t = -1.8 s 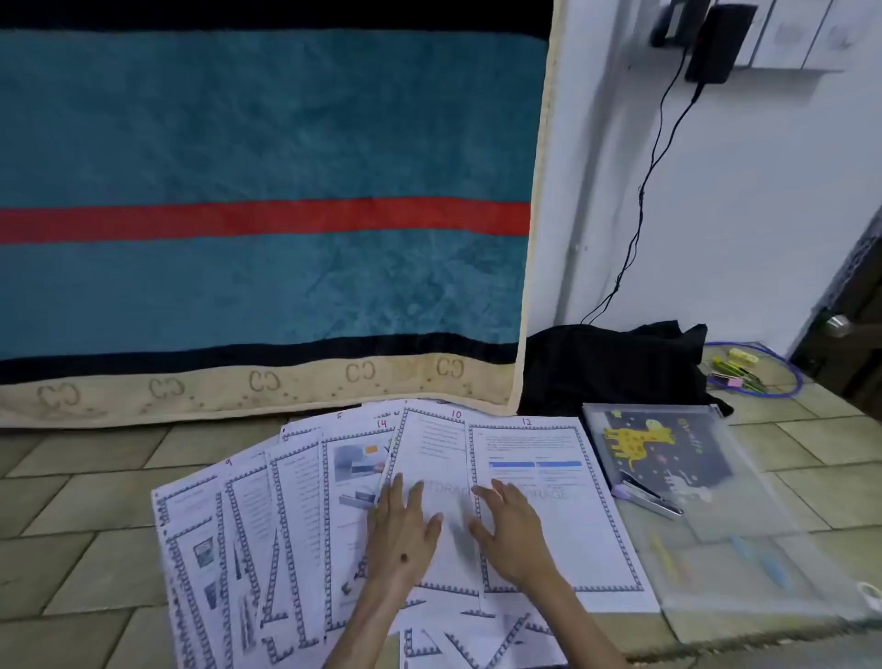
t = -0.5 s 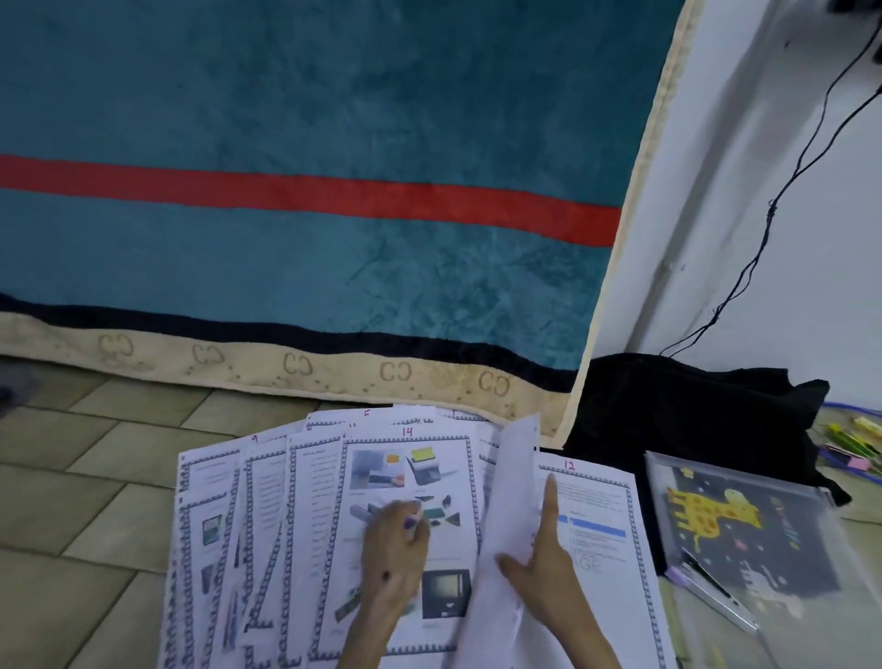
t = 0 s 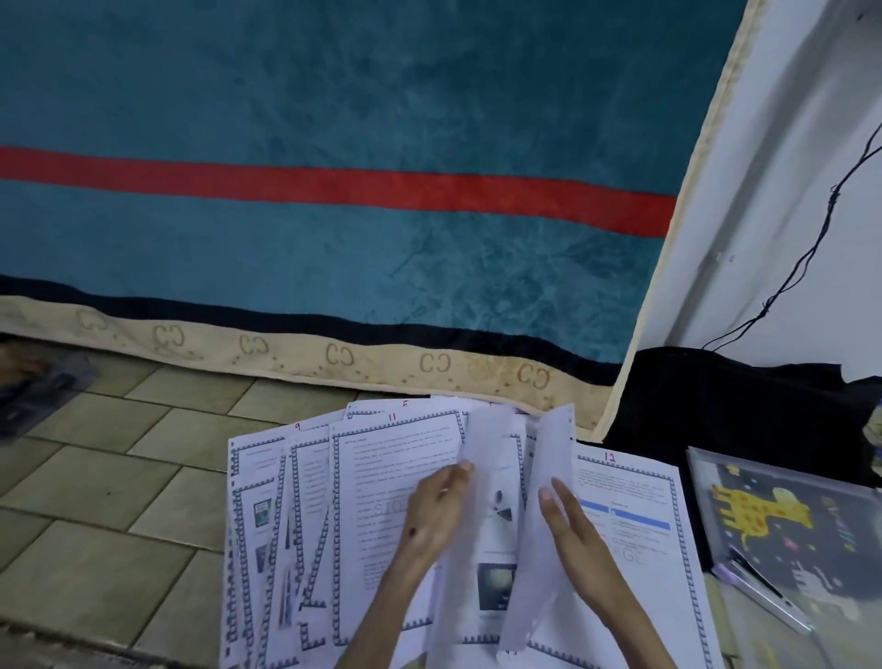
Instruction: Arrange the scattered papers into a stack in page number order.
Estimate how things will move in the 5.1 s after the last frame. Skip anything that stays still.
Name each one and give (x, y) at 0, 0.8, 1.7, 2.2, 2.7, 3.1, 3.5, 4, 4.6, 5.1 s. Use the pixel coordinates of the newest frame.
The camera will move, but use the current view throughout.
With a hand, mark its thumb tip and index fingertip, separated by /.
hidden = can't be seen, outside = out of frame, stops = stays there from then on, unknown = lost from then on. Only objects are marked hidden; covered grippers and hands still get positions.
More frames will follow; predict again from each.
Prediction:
mostly blank page numbered 10: (540, 531) (447, 527) (380, 478) stops
page numbered 14 with device photos: (469, 531) (430, 524) (407, 519) hidden hidden hidden hidden hidden hidden hidden
text page numbered 11: (389, 524) (382, 521) (360, 503) (419, 521) (417, 515) hidden hidden hidden hidden hidden
text page numbered 5: hidden hidden (355, 440) (382, 513) (403, 504) (460, 502) (455, 506) hidden hidden hidden
text page numbered 2: hidden hidden (301, 459) (301, 459) (301, 459) (345, 524) (357, 530) (385, 504) (386, 513) (392, 523)
page numbered 15 with blue pictures: hidden hidden hidden hidden hidden hidden (296, 462) (296, 462) (356, 509) hidden
page numbered 8 with memory card photos: (259, 552) (259, 552) (259, 552) (259, 552) (259, 552) (259, 552) (259, 552) (259, 552) (259, 552) (306, 565)
left hand: (469, 465)/(477, 464) (360, 489)/(333, 479) (346, 438)/(374, 457) (353, 489)/(318, 472) (403, 449)/(424, 475) (349, 495)/(337, 476) (318, 477)/(316, 471) (378, 456)/(389, 451) (338, 433)/(368, 469) (300, 516)/(244, 503)
right hand: (535, 493)/(546, 466) (467, 500)/(500, 452) (353, 523)/(411, 452) (469, 512)/(461, 491) (440, 487)/(444, 460) (481, 507)/(462, 472) (468, 510)/(455, 473) (403, 503)/(422, 434) (388, 493)/(395, 470) (421, 496)/(417, 461)

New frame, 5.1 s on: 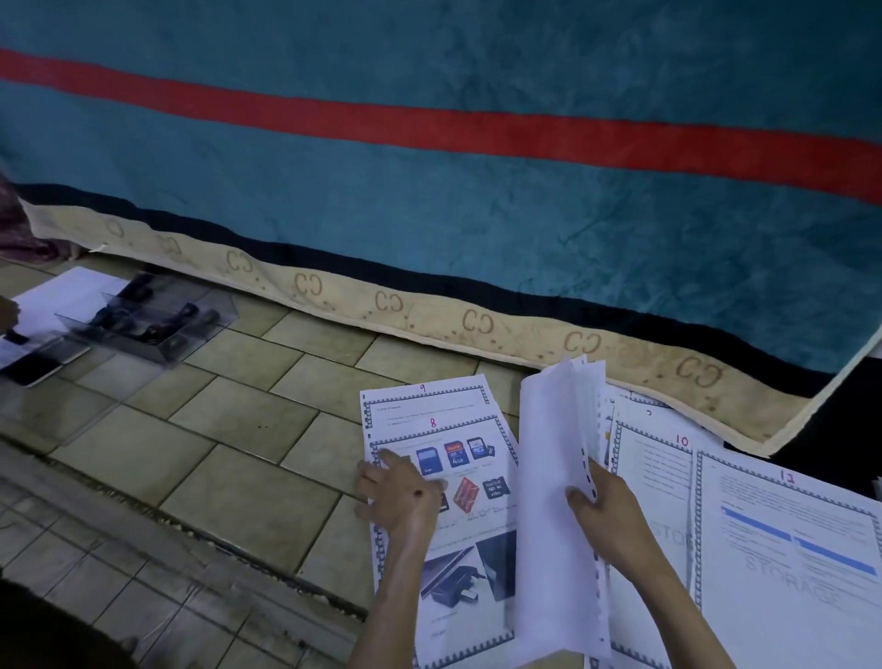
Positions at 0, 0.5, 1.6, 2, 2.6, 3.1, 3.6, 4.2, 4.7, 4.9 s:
mostly blank page numbered 10: (659, 517) (659, 517) (645, 556) (652, 557) (605, 520) (608, 534) (601, 518) (709, 527) stops
page numbered 12 with blue table: (792, 586) (792, 586) (792, 586) (841, 609) outside outside outside stops
page numbered 14 with device photos: hidden hidden (545, 496) (484, 421) stops
page numbered 8 with memory card photos: (455, 531) (474, 514) hidden hidden hidden hidden hidden hidden hidden hidden
page numbered 9: (420, 408) (476, 376) hidden hidden hidden hidden hidden hidden hidden hidden
page numbered 4 with hard disk diagram: hidden hidden hidden hidden (713, 561) (713, 561) (656, 549) (662, 549) (685, 553) (650, 545)
left hand: (437, 479)/(383, 457) (445, 431)/(429, 424) (498, 449)/(480, 456) (629, 511)/(577, 484) (533, 470)/(515, 465) (689, 542)/(649, 483) (619, 513)/(590, 463) (606, 513)/(579, 479) (688, 511)/(661, 508) (637, 505)/(638, 482)
right hand: (575, 484)/(566, 446) (563, 482)/(569, 445) (661, 530)/(645, 503) (755, 578)/(751, 534) (802, 599)/(778, 547) (708, 549)/(699, 510) (685, 480)/(687, 453) (726, 464)/(731, 479) (769, 464)/(662, 465) (694, 460)/(631, 471)

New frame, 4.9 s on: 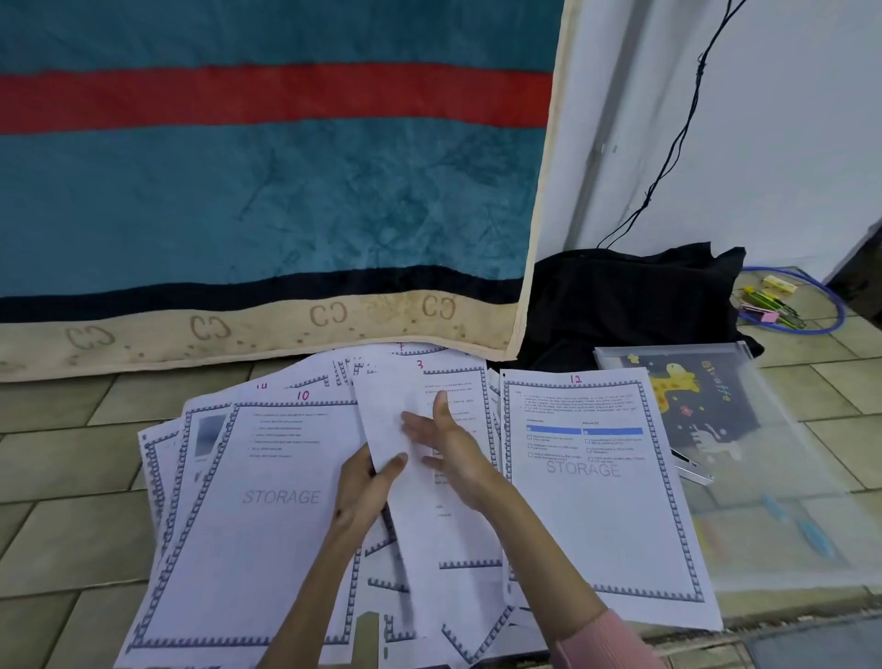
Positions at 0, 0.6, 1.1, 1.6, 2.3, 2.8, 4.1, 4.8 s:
page numbered 4 with hard disk diagram: (407, 490) (394, 496) (372, 488) (351, 490) (343, 499) stops
text page numbered 3: (462, 469) (457, 473) (392, 496) (373, 498) (362, 505) stops
text page numbered 7: hidden hidden (463, 424) (451, 454) (554, 518) (659, 493) stops
text page numbered 1: hidden hidden (469, 592) (469, 592) (469, 592) (472, 516) (562, 476) (677, 436)
left hand: (407, 452)/(406, 430) (397, 456)/(344, 410) (383, 435)/(403, 447) (374, 458)/(380, 455) (352, 463)/(356, 455) (346, 462)/(352, 448) (352, 464)/(358, 456) (354, 464)/(356, 455)
right hand: (432, 395)/(396, 423) (473, 445)/(504, 420) (381, 459)/(393, 512) (484, 445)/(503, 457) (611, 521)/(617, 493) (529, 483)/(523, 457) (614, 461)/(580, 466) (815, 340)/(775, 362)

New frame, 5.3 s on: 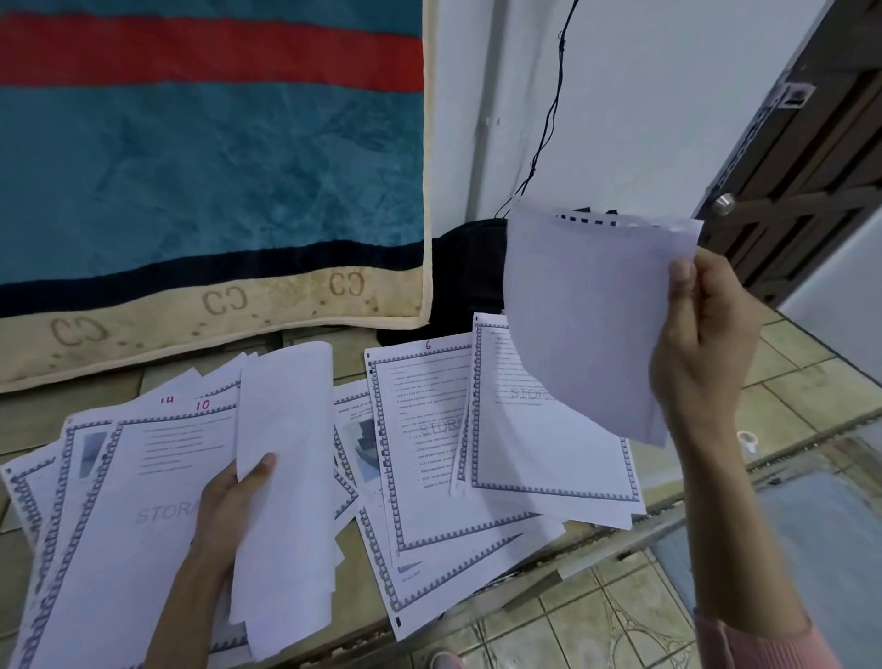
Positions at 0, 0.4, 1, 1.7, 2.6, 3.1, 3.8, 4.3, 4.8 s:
mostly blank page numbered 10: (141, 541) (141, 541) (141, 541) (141, 541) (141, 541) (141, 541) (105, 557) (90, 562) (140, 545)
page numbered 4 with hard disk diagram: (273, 490) (272, 488) (269, 490) (268, 490) (269, 489) (367, 475) (418, 463) (478, 393) (478, 393)
text page numbered 3: (289, 497) (288, 496) (286, 497) (286, 495) (289, 494) (303, 393) (301, 425) stops
text page numbered 1: (593, 317) (577, 278) (535, 402) (519, 392) stops
text page numbered 6: (427, 444) (427, 444) (427, 444) (411, 441) (455, 424) (439, 388) (421, 345) stops
left hand: (276, 453)/(277, 443) (275, 454)/(276, 443) (272, 453)/(273, 442) (272, 452)/(276, 443) (274, 443)/(284, 447) (356, 425)/(340, 386) (247, 480)/(224, 462) (118, 528)/(136, 527) (118, 527)/(71, 523)
right hand: (684, 262)/(653, 272) (655, 296)/(639, 271) (469, 475)/(471, 480) (423, 460)/(410, 439) (494, 426)/(466, 426) (421, 440)/(442, 394) (379, 481)/(377, 461) (255, 514)/(295, 494) (286, 461)/(314, 456)

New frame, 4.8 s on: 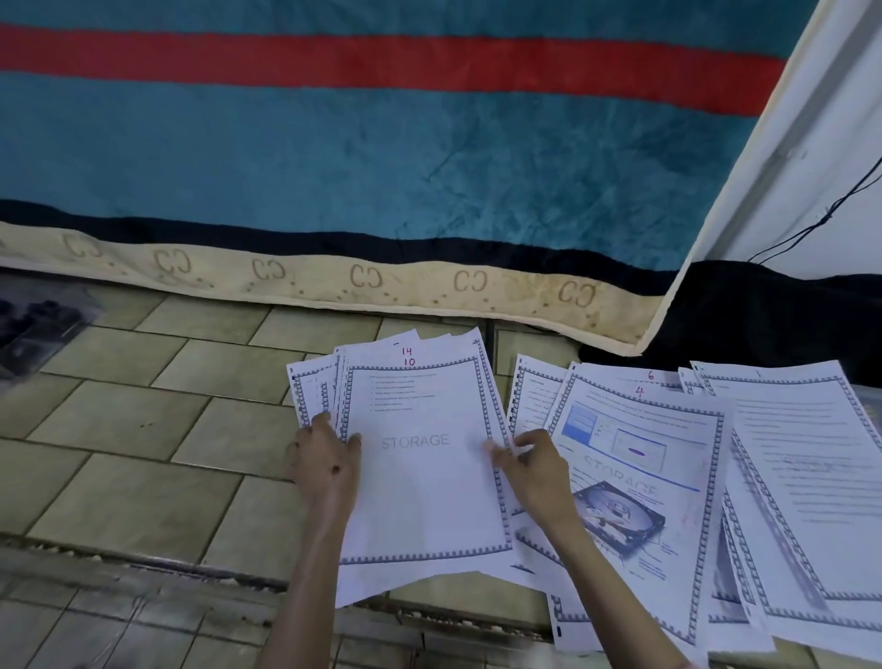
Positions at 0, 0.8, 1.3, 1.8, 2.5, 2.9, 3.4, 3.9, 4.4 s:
mostly blank page numbered 10: (419, 461) (478, 449) (613, 485) (663, 473) (663, 473) (663, 473) hidden hidden hidden
page numbered 14 with device photos: (402, 352) (402, 352) (417, 442) (454, 393) (598, 489) stops
text page numbered 11: hidden hidden hidden hidden (407, 437) (407, 424) (400, 429) (412, 470) (417, 460)
text page numbered 5: hidden hidden hidden hidden hidden hidden (325, 355) (382, 345) (390, 346)
left hand: (354, 435)/(325, 418) (355, 431)/(332, 421) (347, 406)/(346, 401) (392, 350)/(398, 341) (354, 418)/(310, 402) (367, 384)/(352, 378) (341, 389)/(345, 399) (328, 381)/(325, 384) (355, 383)/(354, 378)
right hand: (490, 437)/(510, 443) (539, 439)/(545, 470) (657, 489)/(645, 454) (521, 407)/(519, 404) (522, 480)/(521, 458) (469, 424)/(483, 414) (460, 391)/(486, 401) (484, 426)/(481, 418) (484, 424)/(493, 420)

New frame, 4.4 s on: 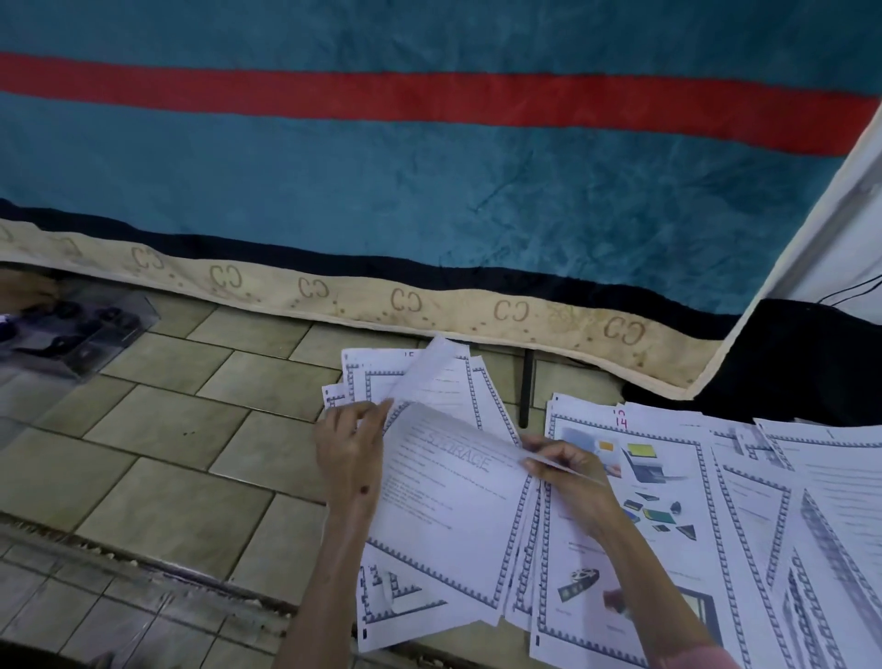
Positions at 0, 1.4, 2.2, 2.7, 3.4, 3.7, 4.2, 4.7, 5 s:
text page numbered 11: (448, 497) (624, 512) (634, 511) stops
text page numbered 2: (458, 393) (442, 472) (478, 460) (477, 454) (488, 457) (465, 467) (411, 432) (553, 472) (604, 526)
page numbered 15 with blue pictures: hidden (447, 590) (411, 471) (430, 486) (461, 447) (406, 471) (391, 457) stops
page numbered 8 with memory card photos: hidden hidden hidden (428, 554) (408, 498) (412, 585) hidden hidden hidden
left hand: (390, 410)/(389, 405) (394, 451)/(357, 433) (376, 445)/(357, 447) (458, 440)/(428, 410) (385, 432)/(368, 427) (352, 398)/(353, 404) (375, 378)/(378, 374) (509, 397)/(510, 383) (564, 476)/(559, 457)
right hand: (520, 465)/(529, 459) (640, 481)/(660, 436) (480, 464)/(457, 433) (460, 424)/(475, 469) (468, 430)/(461, 472) (457, 471)/(467, 404) (523, 467)/(531, 441) (706, 432)/(633, 455) (663, 524)/(709, 550)

